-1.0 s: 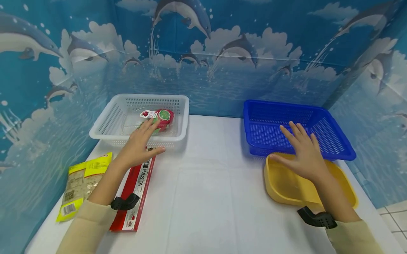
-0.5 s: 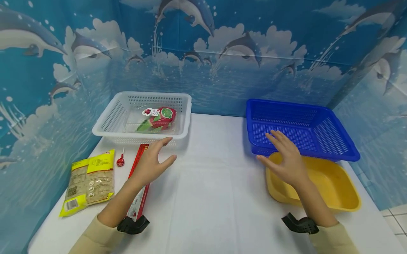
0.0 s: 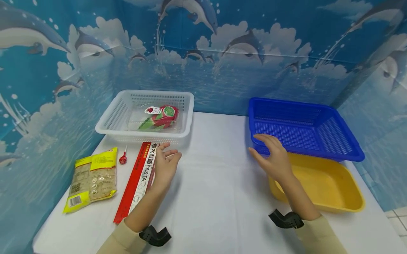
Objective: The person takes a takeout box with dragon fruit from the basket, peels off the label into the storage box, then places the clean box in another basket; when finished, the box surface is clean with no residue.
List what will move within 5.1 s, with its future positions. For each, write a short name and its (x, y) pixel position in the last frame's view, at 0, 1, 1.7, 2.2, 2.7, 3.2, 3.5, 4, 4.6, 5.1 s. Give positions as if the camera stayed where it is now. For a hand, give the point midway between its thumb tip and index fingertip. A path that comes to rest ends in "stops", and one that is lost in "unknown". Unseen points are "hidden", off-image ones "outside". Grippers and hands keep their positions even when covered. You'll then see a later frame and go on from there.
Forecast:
left hand: (181, 148) (177, 135) stops
right hand: (258, 144) (226, 128) (205, 115) (192, 106) (182, 106) (177, 112) (178, 114) (176, 113) (175, 107) (177, 107)

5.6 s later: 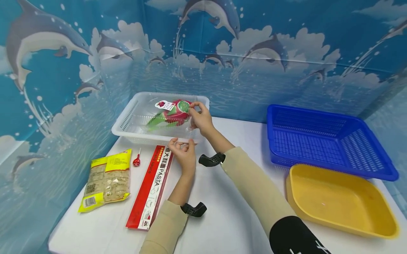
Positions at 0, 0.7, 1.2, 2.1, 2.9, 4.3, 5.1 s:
clear plastic takeout box with dragon fruit: (165, 115) (176, 108) (186, 107) (214, 110) (232, 120) (241, 159) (236, 174)
white label with dragon fruit picture: (165, 105) (175, 99) (187, 97) (217, 101) (234, 111) (243, 152) (237, 166)
right hand: (196, 109) (209, 103) (222, 102) (253, 109) (273, 120) (285, 161) (278, 175)

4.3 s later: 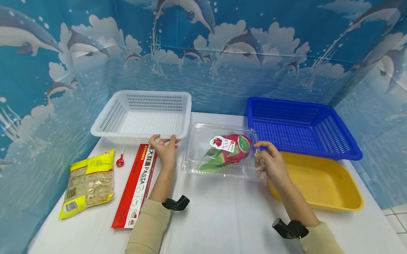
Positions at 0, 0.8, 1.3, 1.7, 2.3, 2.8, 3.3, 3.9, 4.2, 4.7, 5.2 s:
clear plastic takeout box with dragon fruit: (221, 151) (218, 166) (217, 169) stops
white label with dragon fruit picture: (223, 144) (218, 159) (217, 162) stops
left hand: (173, 135) (173, 134) (173, 135) (174, 135) (179, 140) (185, 150) (191, 157) (194, 158) stops
right hand: (262, 150) (257, 164) (256, 168) (255, 168) (255, 165) (253, 165) (240, 160) (236, 162) (234, 162) (232, 161) (232, 157)

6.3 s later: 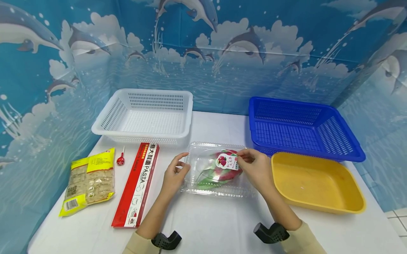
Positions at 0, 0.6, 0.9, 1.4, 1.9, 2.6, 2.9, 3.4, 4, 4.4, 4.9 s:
white label with dragon fruit picture: (227, 162) (237, 162) (245, 164) (263, 167) (279, 171) (289, 179) (288, 181) (287, 182) (287, 186) stops
left hand: (195, 159) (195, 160) (195, 159) (195, 159) (195, 159) (195, 159) (195, 159) (195, 159) (200, 164) (197, 168) (193, 169)
right hand: (244, 157) (257, 158) (264, 160) (282, 162) (300, 167) (308, 176) (304, 178) (304, 179) (307, 176) (313, 168) (327, 156)

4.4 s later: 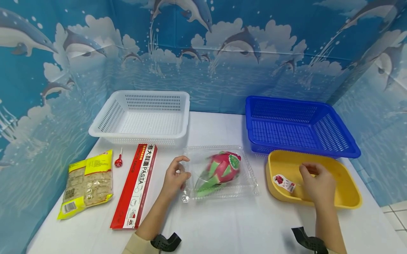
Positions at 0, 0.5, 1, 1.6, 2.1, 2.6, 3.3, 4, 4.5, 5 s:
clear plastic takeout box with dragon fruit: (218, 173) (213, 173) (215, 171) (223, 164) (236, 147) (250, 128) (269, 118) (291, 116) (299, 120) (293, 123)
left hand: (195, 168) (191, 168) (189, 167) (192, 158) (202, 140) (215, 119) (242, 99) (269, 97) (280, 101) (279, 105)
right hand: (310, 165) (323, 153) (324, 150) stops

